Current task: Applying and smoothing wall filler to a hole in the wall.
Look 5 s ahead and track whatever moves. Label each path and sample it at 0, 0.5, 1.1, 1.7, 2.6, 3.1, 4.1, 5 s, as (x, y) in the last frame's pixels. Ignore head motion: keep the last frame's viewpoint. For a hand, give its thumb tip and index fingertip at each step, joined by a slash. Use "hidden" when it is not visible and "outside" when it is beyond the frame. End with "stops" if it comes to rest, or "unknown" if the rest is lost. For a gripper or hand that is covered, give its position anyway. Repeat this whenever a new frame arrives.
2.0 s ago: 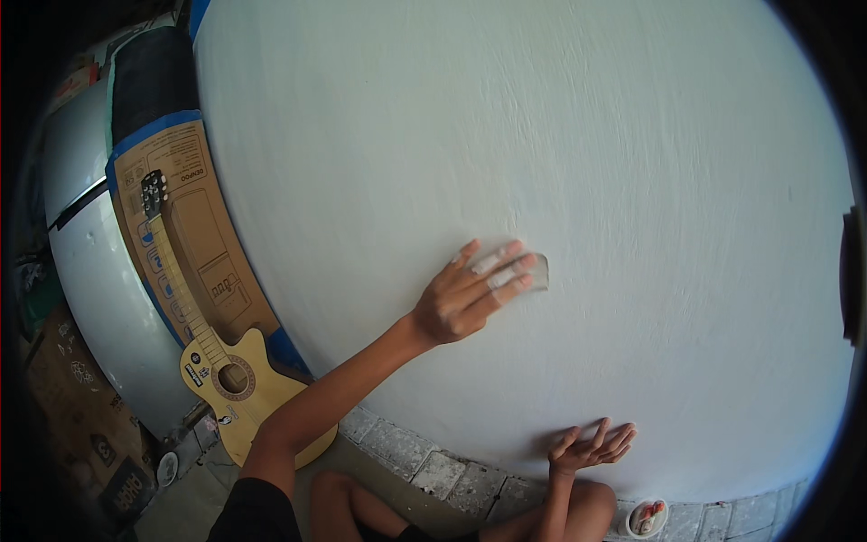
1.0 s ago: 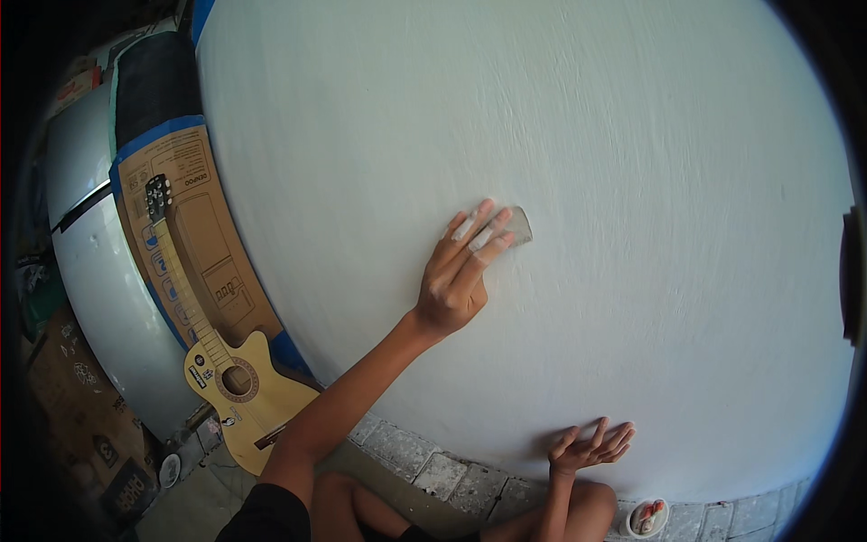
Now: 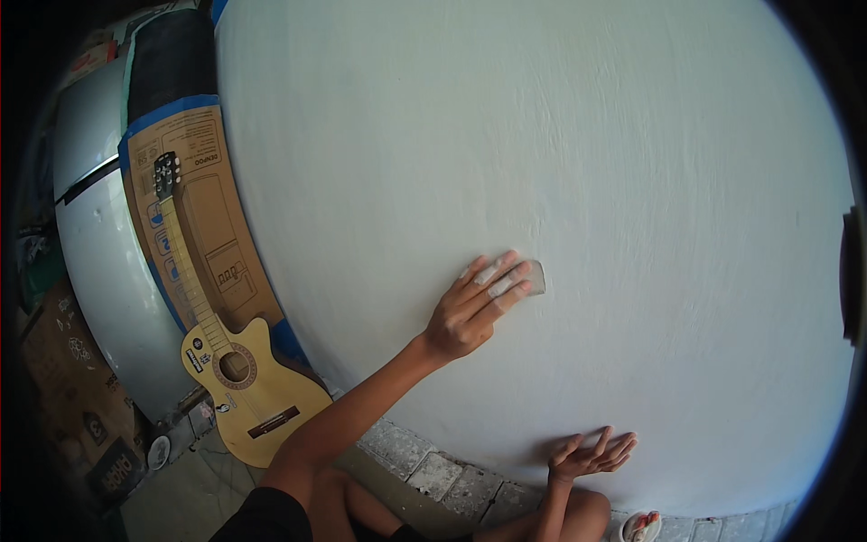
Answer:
small folded piece of gray sandpaper: (526, 279) (498, 271) (512, 280) (550, 307) (540, 259) (575, 335) (500, 367) (468, 469)
left hand: (486, 288)/(522, 283) (475, 295)/(497, 276) (493, 294)/(509, 282) (508, 310)/(540, 299) (516, 280)/(543, 272) (540, 343)/(573, 338) (476, 386)/(496, 371) (467, 479)/(470, 455)

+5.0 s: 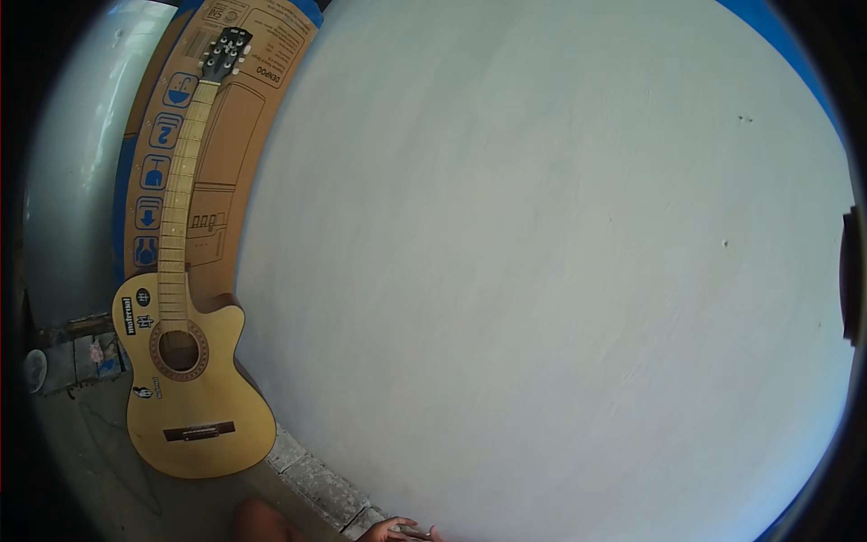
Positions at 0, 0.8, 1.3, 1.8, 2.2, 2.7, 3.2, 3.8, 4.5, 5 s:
small folded piece of gray sandpaper: (416, 533) (692, 409) (613, 338) (671, 279) (638, 288) (728, 265) (728, 275) (663, 315) (548, 399) (502, 407)
left hand: (411, 540)/(414, 519) (401, 536)/(399, 518) (394, 539)/(393, 525) (400, 537)/(401, 527) (396, 537)/(398, 526) (393, 534)/(397, 524) (388, 529)/(388, 524) (387, 531)/(389, 526) (393, 539)/(392, 535) outside
right hand: (432, 527)/(432, 511) (688, 436)/(694, 408) (625, 372)/(616, 346) (675, 320)/(669, 286) (652, 333)/(640, 298) (710, 311)/(717, 271) (717, 325)/(725, 285) (662, 359)/(666, 325) (591, 412)/(561, 403) (551, 412)/(522, 397)

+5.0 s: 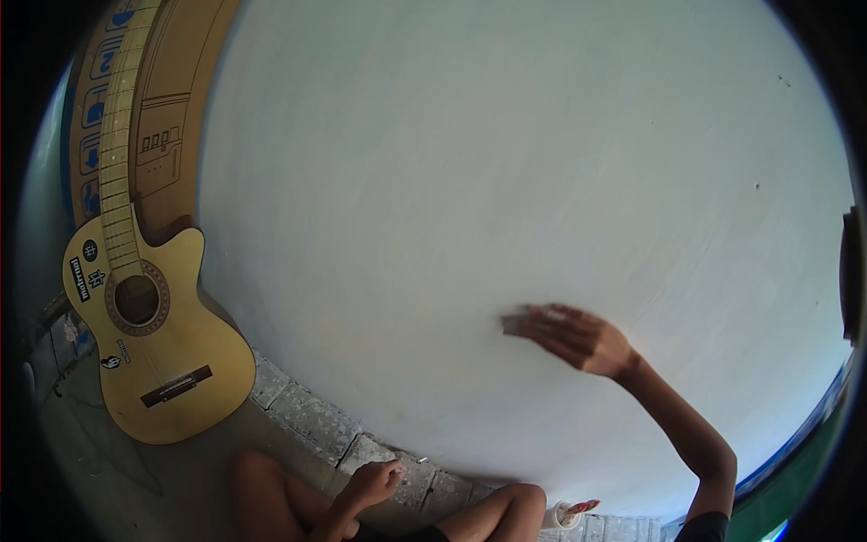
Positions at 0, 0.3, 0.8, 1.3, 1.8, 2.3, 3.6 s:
small folded piece of gray sandpaper: (515, 324) (703, 106) (665, 94) (610, 102) (553, 144) (696, 18) (663, 26)
right hand: (567, 331)/(539, 314) (715, 154)/(706, 114) (695, 147)/(681, 103) (650, 157)/(627, 109) (603, 183)/(568, 147) (718, 59)/(705, 20) (696, 70)/(676, 31)

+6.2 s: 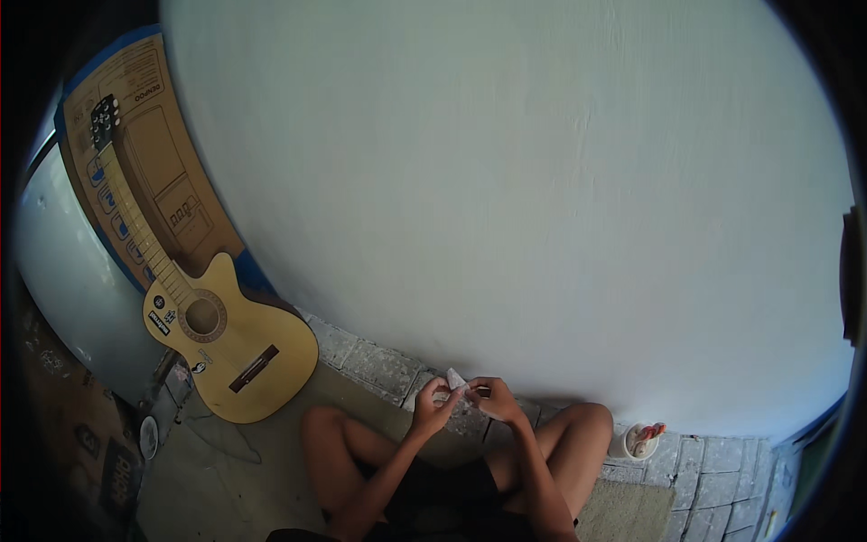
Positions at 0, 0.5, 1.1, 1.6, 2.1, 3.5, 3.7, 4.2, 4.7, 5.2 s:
small folded piece of gray sandpaper: (457, 386) (493, 285) (551, 170) (528, 129) (538, 123) (573, 168) (571, 170) (568, 163) (571, 165) (588, 176)
left hand: (459, 391)/(454, 387) (494, 299)/(484, 296) (559, 173)/(545, 179) (555, 154)/(539, 166) (563, 147)/(547, 162) (578, 192)/(570, 192) (578, 195)/(568, 195) (577, 185)/(566, 187) (576, 185)/(566, 188) (586, 188)/(574, 189)
right hand: (465, 395)/(463, 395) (487, 381)/(474, 370) (462, 403)/(462, 396) stops

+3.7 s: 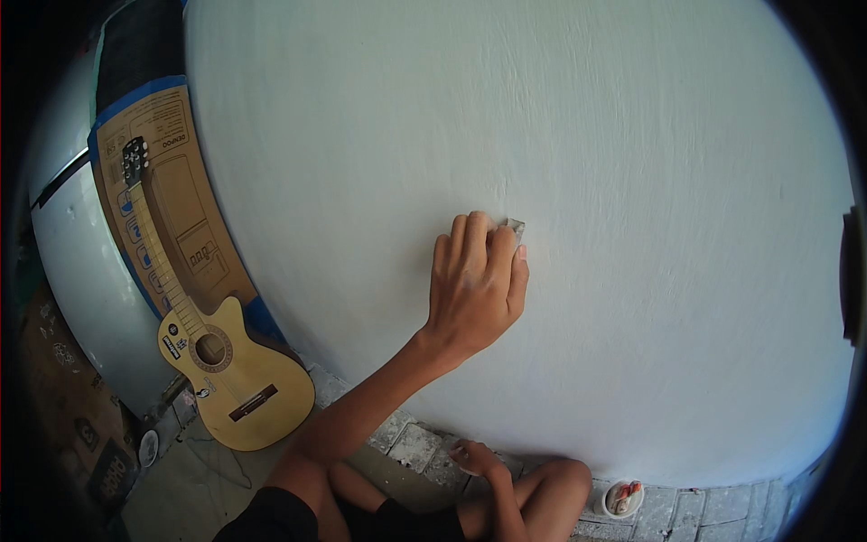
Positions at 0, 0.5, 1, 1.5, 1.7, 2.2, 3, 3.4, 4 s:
small folded piece of gray sandpaper: (512, 232) (508, 225) (510, 227) (526, 236) (518, 226) (473, 209) (479, 262) (484, 284) (396, 269)
left hand: (520, 255)/(509, 256) (518, 246)/(506, 249) (516, 246)/(505, 250) (525, 248)/(512, 250) (528, 248)/(517, 249) (496, 231)/(485, 234) (481, 273)/(467, 278) (484, 290)/(472, 296) (418, 280)/(410, 284)
right hand: (449, 455)/(453, 448) (449, 455)/(454, 449) (449, 456)/(454, 449) (450, 456)/(454, 450) (450, 456)/(454, 450) (449, 457)/(452, 450) (447, 462)/(451, 456) (464, 439)/(467, 429) (599, 402)/(636, 388)

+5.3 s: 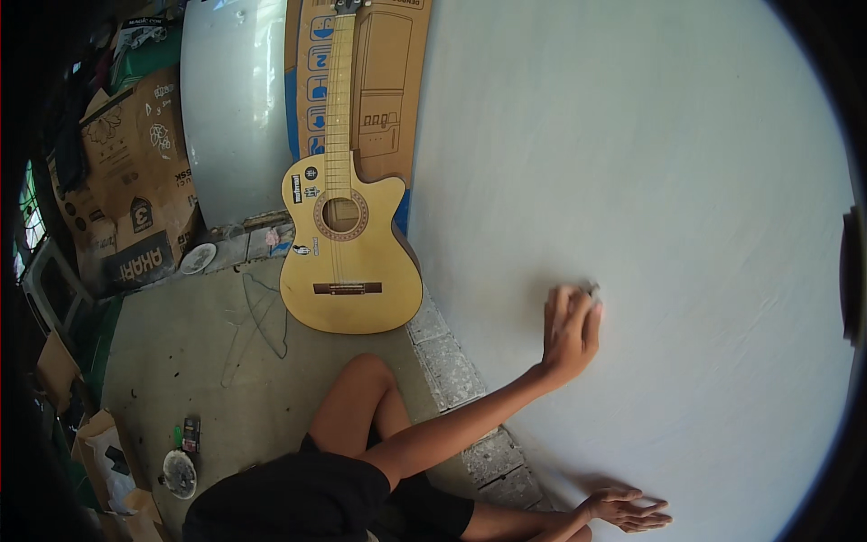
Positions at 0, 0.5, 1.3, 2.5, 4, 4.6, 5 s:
small folded piece of gray sandpaper: (588, 294) (606, 333) (593, 261) (593, 316) (603, 316) (607, 255) (594, 349)
left hand: (602, 317)/(603, 316) (614, 341)/(607, 347) (611, 274)/(599, 291) (598, 324)/(590, 321) (612, 329)/(600, 326) (620, 275)/(610, 275) (601, 363)/(591, 359)

